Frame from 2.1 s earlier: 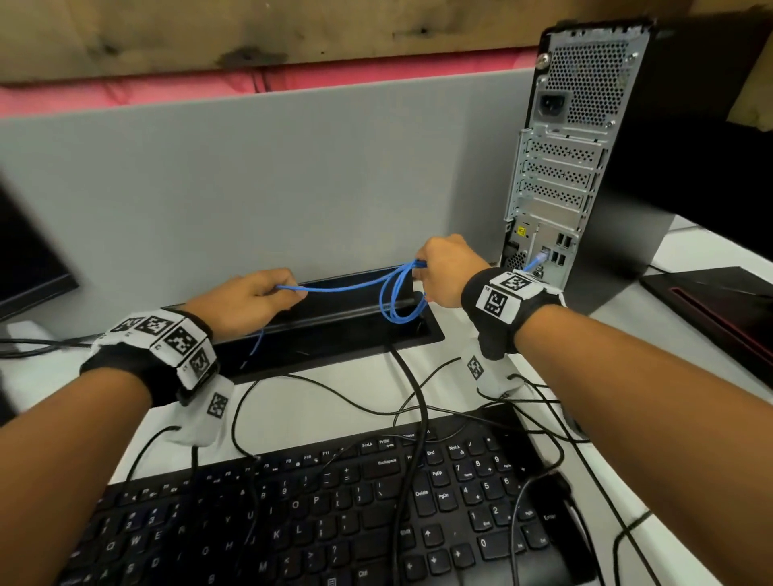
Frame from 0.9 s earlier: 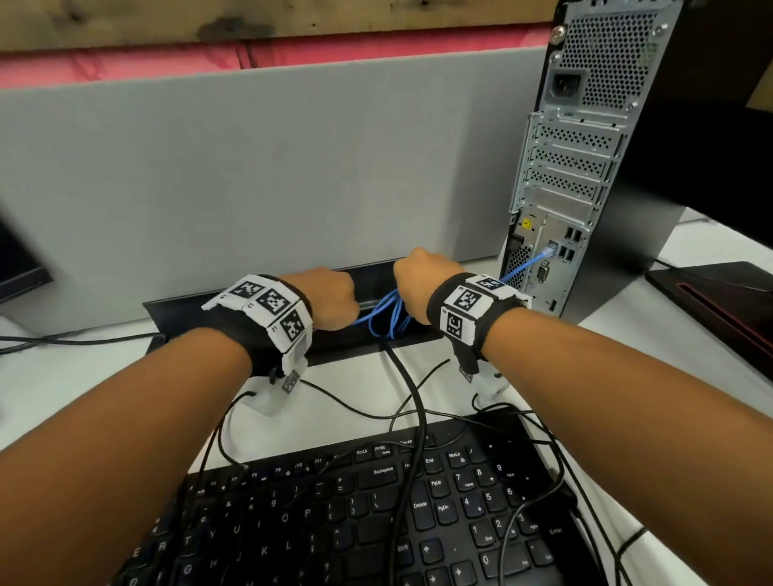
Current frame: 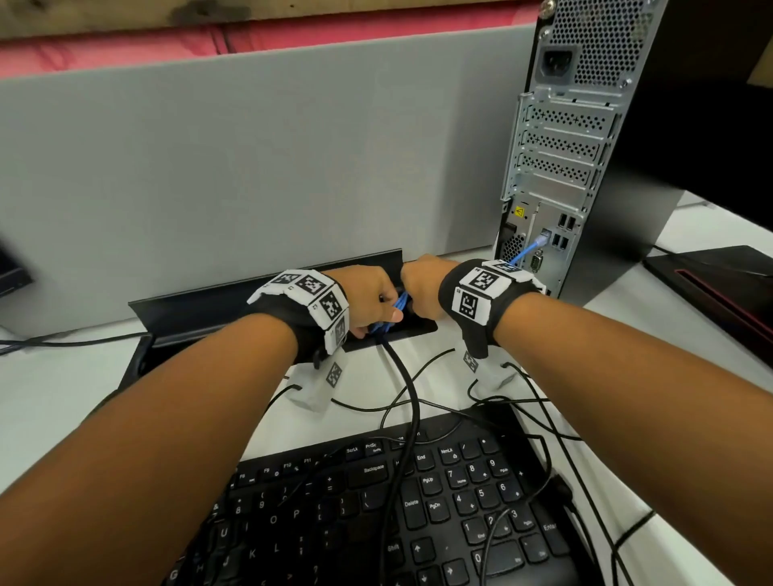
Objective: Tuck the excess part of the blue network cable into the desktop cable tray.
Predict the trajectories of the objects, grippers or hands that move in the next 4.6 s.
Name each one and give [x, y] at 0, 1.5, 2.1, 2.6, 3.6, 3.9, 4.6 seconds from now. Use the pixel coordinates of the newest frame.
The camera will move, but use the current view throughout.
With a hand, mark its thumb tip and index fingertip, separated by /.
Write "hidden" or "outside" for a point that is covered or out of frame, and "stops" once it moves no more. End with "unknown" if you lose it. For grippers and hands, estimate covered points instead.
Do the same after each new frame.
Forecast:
blue network cable: [397, 307] [520, 255] [520, 257] [518, 257] [528, 249] [517, 259] [518, 258]
left hand: [401, 313]/[386, 323] [384, 324]/[379, 332] [381, 328]/[371, 344] [394, 332]/[379, 341] [388, 318]/[384, 335] [394, 328]/[394, 343] [401, 283]/[399, 316]
right hand: [414, 302]/[413, 294] [412, 324]/[409, 322] [410, 339]/[413, 336] [409, 336]/[410, 335] [369, 345]/[385, 332] [356, 377]/[389, 341] [369, 379]/[388, 333]

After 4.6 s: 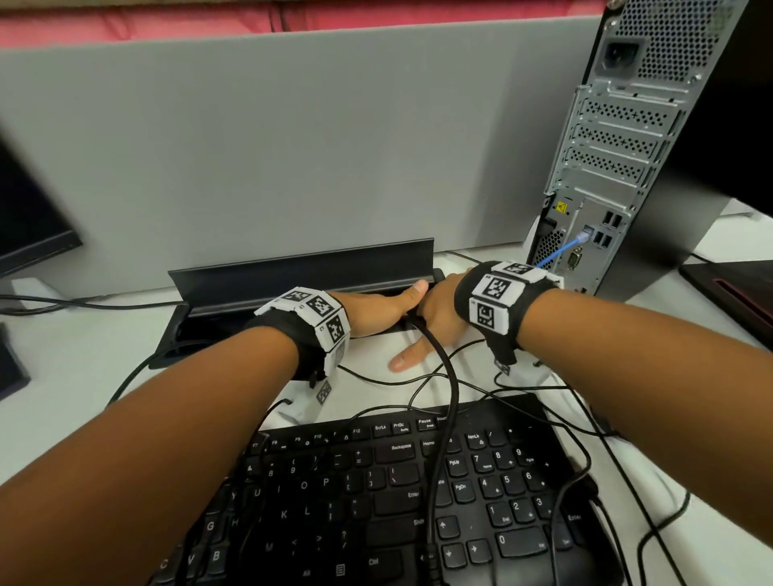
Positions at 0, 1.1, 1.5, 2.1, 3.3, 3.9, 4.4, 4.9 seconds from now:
blue network cable: [556, 254] [457, 304] [477, 298] [467, 305] [444, 311] [460, 308] stops
left hand: [437, 270]/[427, 304] [438, 295]/[431, 306] [449, 294]/[462, 293] [468, 315]/[466, 307] [400, 316]/[376, 310] [444, 311]/[428, 307] [425, 305]/[417, 310] [433, 297]/[439, 293]
right hand: [397, 363]/[414, 320] [471, 296]/[451, 298] [477, 294]/[453, 299] [459, 301]/[450, 298] [467, 304]/[460, 304] [466, 302]/[459, 303] [472, 296]/[464, 295] [468, 303]/[462, 300]

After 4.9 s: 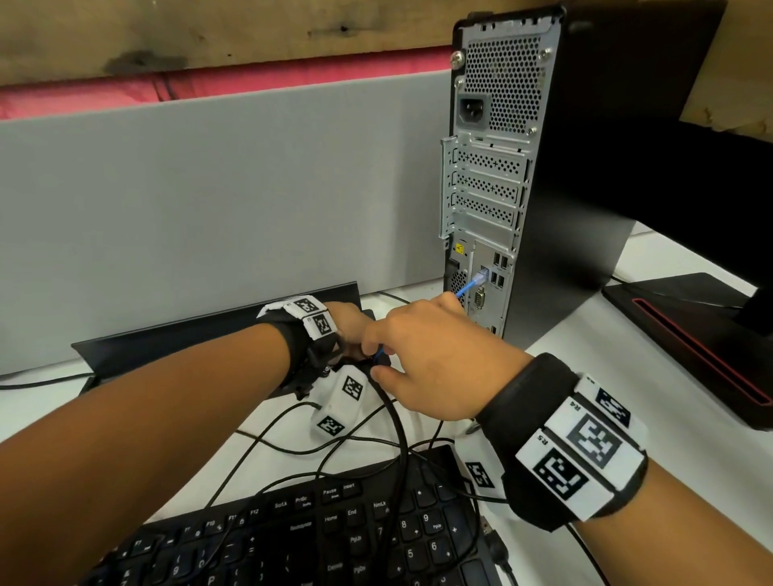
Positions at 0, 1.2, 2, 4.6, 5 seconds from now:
blue network cable: [380, 353] [383, 347] [354, 353] [382, 358] [386, 354]
left hand: [362, 343]/[363, 339] [376, 294]/[383, 312] [344, 338]/[345, 339] [387, 397]/[377, 374] [382, 366]/[334, 364]
right hand: [366, 359]/[366, 354] [370, 344]/[372, 352] [388, 345]/[368, 347] [378, 356]/[383, 356] [382, 358]/[370, 343]

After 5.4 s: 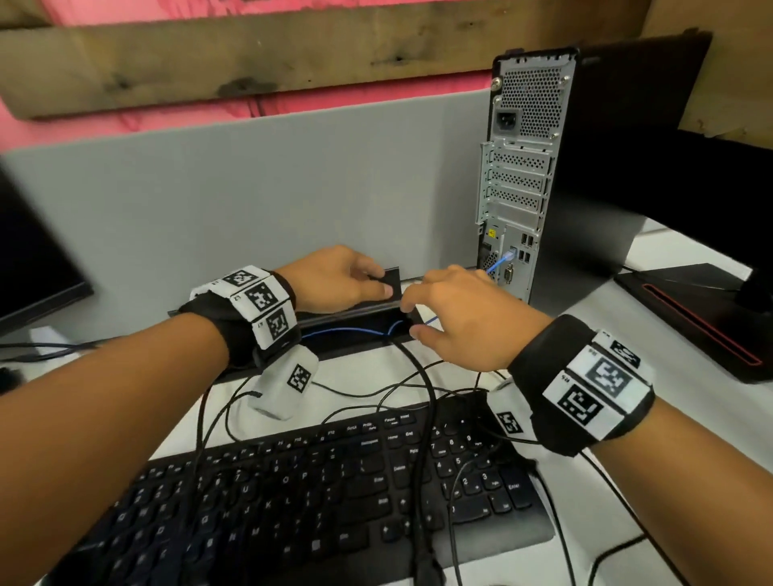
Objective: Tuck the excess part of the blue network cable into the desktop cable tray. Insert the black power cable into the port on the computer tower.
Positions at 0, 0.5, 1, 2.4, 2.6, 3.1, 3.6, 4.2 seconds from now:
blue network cable: [389, 330] [429, 312] stops
thick black power cable: [431, 417] [420, 441] [426, 405] [450, 143] [450, 139] [472, 134] [477, 129] [429, 202]
left hand: [394, 291]/[387, 281] [329, 377]/[340, 365] [346, 379]/[381, 352] [475, 123]/[468, 149] [472, 120]/[473, 136] [499, 113]/[486, 134] [499, 118]/[478, 144] [417, 165]/[431, 186]
right hand: [408, 326]/[399, 310] [406, 443]/[409, 433] [394, 402]/[404, 408] [558, 46]/[551, 33] [561, 64]/[550, 39] [561, 65]/[545, 41] [552, 85]/[542, 44] [531, 127]/[540, 89]

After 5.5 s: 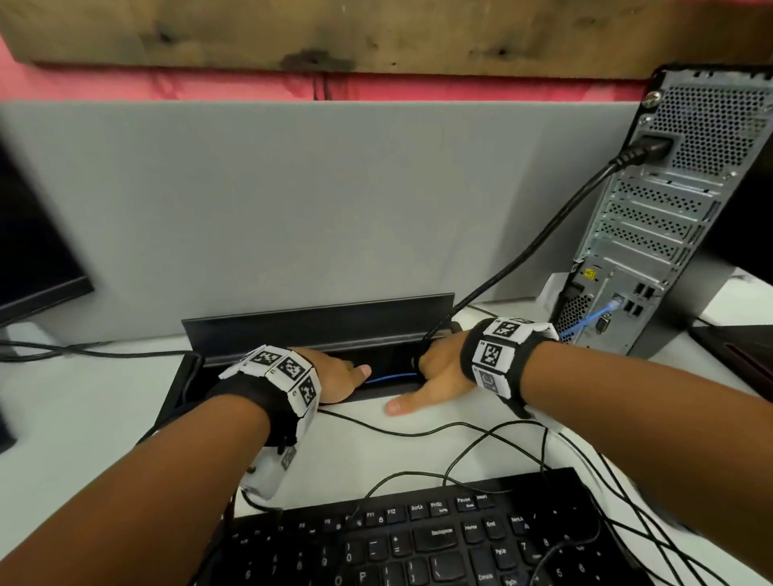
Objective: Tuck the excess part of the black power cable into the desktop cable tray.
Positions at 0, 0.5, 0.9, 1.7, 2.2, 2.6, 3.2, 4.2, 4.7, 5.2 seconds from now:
left hand: [368, 366]/[351, 361] [378, 370]/[350, 379] [380, 372]/[353, 379] [382, 375]/[353, 384] [383, 375]/[360, 379] [380, 376]/[361, 370] [380, 377]/[359, 361] [394, 384]/[357, 381] [390, 377]/[364, 371] [404, 385]/[373, 370]
right hand: [387, 405]/[426, 381] [377, 395]/[402, 370] [388, 392]/[431, 381] [389, 384]/[395, 360] [381, 408]/[420, 372] [384, 404]/[430, 378] [385, 398]/[424, 369] [395, 401]/[439, 385] [410, 401]/[455, 384] [419, 401]/[459, 385]

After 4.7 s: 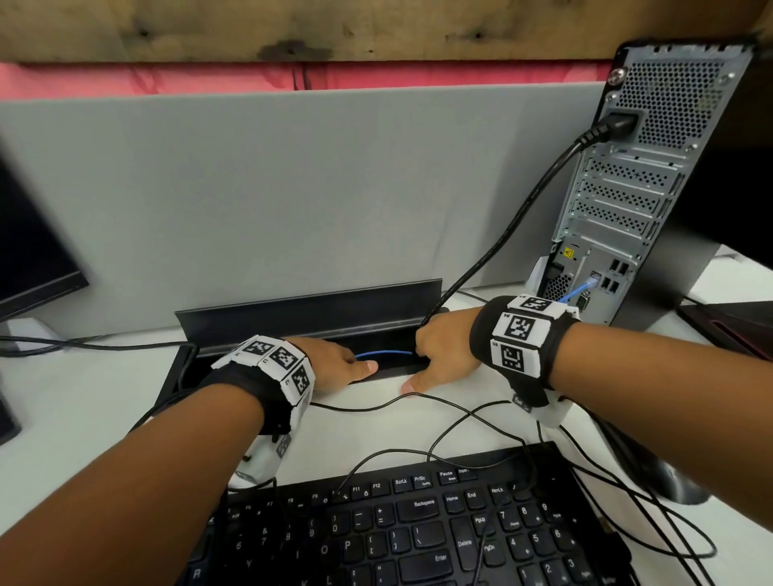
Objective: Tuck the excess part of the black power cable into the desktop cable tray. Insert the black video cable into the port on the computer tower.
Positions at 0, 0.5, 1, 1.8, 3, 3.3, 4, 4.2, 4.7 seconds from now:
black video cable: [147, 416] [147, 416] [147, 416] [147, 416] [252, 551] [238, 471] [383, 348] [427, 312] [394, 309]
left hand: [379, 362]/[355, 357] [392, 369]/[364, 357] [379, 338]/[361, 351] [340, 518]/[358, 489] [202, 540]/[235, 498] [157, 504]/[201, 488] [341, 443]/[335, 490] [438, 375]/[425, 424] [313, 359]/[296, 394]
right hand: [398, 384]/[441, 366] [406, 383]/[444, 366] [445, 308]/[441, 325] outside outside outside [518, 342]/[507, 424] [540, 320]/[507, 374] [609, 264]/[572, 310]

